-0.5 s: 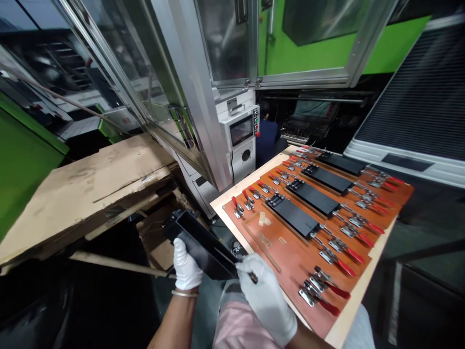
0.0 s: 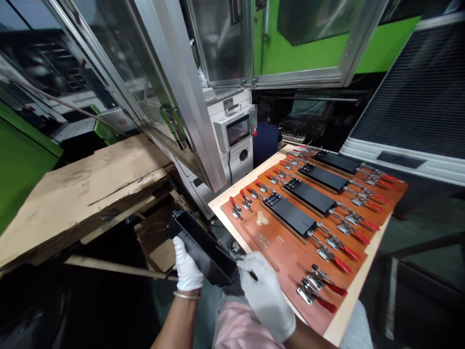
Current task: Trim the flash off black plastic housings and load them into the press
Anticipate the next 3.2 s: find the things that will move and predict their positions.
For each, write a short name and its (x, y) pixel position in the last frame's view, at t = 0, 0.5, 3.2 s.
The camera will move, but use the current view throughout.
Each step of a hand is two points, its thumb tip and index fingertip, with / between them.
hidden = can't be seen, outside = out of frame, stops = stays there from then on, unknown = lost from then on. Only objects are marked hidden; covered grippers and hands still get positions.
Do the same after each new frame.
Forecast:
black plastic housing: (203, 249) hidden (214, 240)
thin metal trimming tool: (241, 267) (231, 285) (205, 242)
right hand: (243, 270)/(236, 277) (247, 280)/(240, 290) (216, 247)/(211, 254)

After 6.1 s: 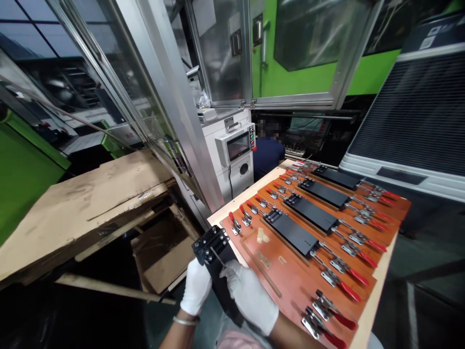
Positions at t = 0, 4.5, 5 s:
thin metal trimming tool: (221, 261) (223, 267) (235, 273)
right hand: (231, 267)/(223, 273) (228, 273)/(222, 267) (242, 277)/(232, 271)

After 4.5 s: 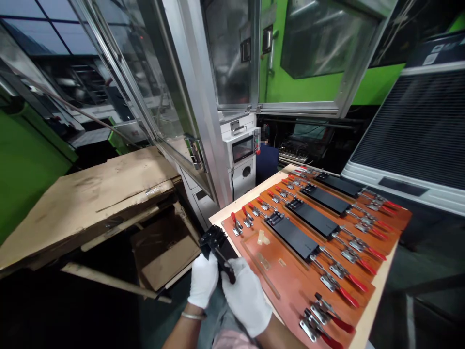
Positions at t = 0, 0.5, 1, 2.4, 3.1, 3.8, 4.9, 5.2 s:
black plastic housing: hidden (220, 256) (217, 268) (220, 271) (218, 273) (220, 277) (223, 280) (220, 271)
thin metal trimming tool: (225, 264) (236, 270) (232, 277) (236, 266) (239, 271) (240, 274) (247, 258) (239, 264)
right hand: (229, 270)/(224, 263) (243, 274)/(234, 269) (239, 284)/(228, 287) (249, 272)/(243, 282) (253, 273)/(252, 290) (255, 279)/(254, 296) (254, 262)/(256, 276) (248, 267)/(247, 284)

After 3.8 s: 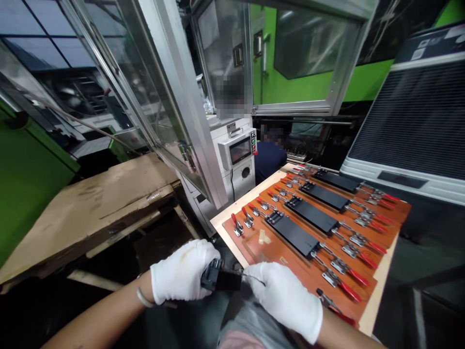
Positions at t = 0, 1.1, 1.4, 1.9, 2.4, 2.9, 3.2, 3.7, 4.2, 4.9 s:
black plastic housing: (221, 277) (224, 280) (221, 272) (224, 265) (226, 266) (237, 278) (244, 304) (234, 261) (213, 257) (172, 258)
thin metal trimming tool: (240, 274) (247, 258) (239, 264) (240, 267) (243, 268) (249, 238) (247, 261) (254, 242) (241, 245) (219, 257)
left hand: (208, 284)/(211, 275) (211, 284)/(215, 274) (212, 280)/(215, 273) (208, 275)/(208, 275) (212, 276)/(213, 275) (217, 283)/(216, 291) (217, 304)/(213, 312) unknown
right hand: (255, 278)/(255, 295) (254, 262)/(256, 275) (247, 266)/(248, 283) (251, 275)/(245, 290) (251, 275)/(245, 289) (256, 258)/(250, 253) (256, 288)/(255, 281) (249, 259)/(247, 261) (239, 247)/(237, 259) unknown

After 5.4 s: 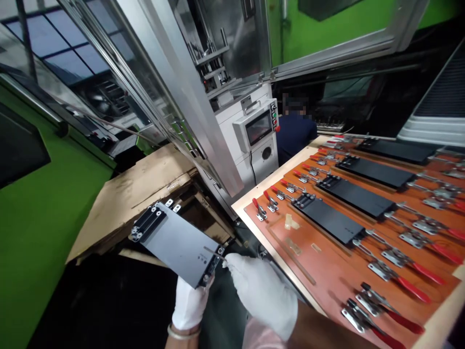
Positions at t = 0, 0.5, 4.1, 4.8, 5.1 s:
black plastic housing: (178, 244) (177, 242) hidden (216, 271) (226, 249)
thin metal trimming tool: (219, 256) (218, 263) (292, 321) (236, 292) (234, 268)
right hand: (234, 260)/(232, 270) (235, 268)/(232, 278) (316, 322)/(291, 328) (250, 294)/(243, 305) (251, 279)/(238, 281)

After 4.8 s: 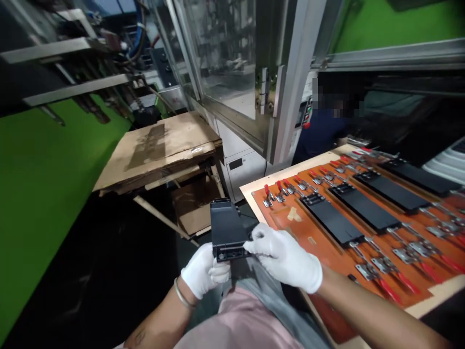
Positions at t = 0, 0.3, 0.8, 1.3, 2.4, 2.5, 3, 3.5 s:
black plastic housing: (227, 230) (239, 215) (252, 233) (252, 230) (250, 224) stops
thin metal trimming tool: (245, 248) (247, 230) (260, 269) (262, 258) (272, 250) (274, 251) (271, 257) (262, 245)
left hand: (227, 251)/(217, 260) (235, 235)/(224, 238) (253, 253)/(242, 261) (250, 251)/(243, 260) (247, 242)/(237, 247) (246, 241)/(236, 247) (249, 240)/(238, 247) (249, 244)/(240, 250)
right hand: (259, 252)/(249, 259) (261, 242)/(248, 241) (277, 267)/(262, 269) (277, 261)/(268, 265) (288, 251)/(278, 255) (289, 250)/(280, 253) (291, 253)/(280, 256) (277, 251)/(266, 256)

